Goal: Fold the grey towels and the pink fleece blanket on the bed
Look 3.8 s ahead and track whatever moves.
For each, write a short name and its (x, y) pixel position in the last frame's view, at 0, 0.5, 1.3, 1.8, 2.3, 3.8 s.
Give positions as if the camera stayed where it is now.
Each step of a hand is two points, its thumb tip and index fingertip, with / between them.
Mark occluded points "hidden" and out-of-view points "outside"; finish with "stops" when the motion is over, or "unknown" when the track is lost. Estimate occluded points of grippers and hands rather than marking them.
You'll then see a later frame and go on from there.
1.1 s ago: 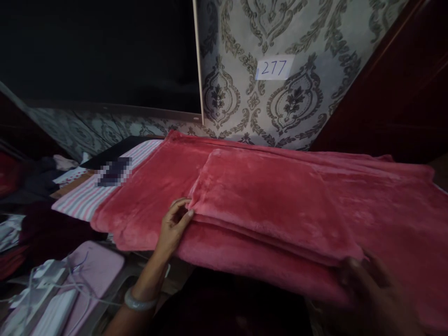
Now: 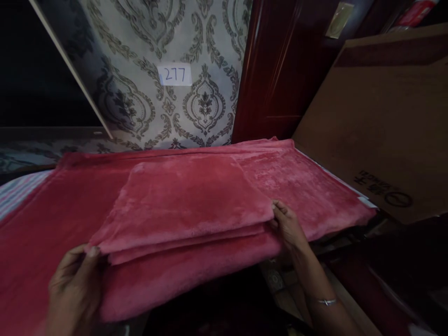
small folded pink fleece blanket: (186, 203) (189, 202) (193, 202) (192, 207) (194, 207) (194, 202)
left hand: (107, 242)/(98, 249) (112, 254)/(102, 249) (128, 249)/(122, 258) (102, 257)/(99, 242) (109, 248)/(112, 247) outside/(14, 147)
right hand: (268, 205)/(268, 209) (268, 220)/(267, 220) (255, 226)/(265, 238) (269, 223)/(266, 210) (263, 224)/(260, 232) (319, 149)/(307, 143)

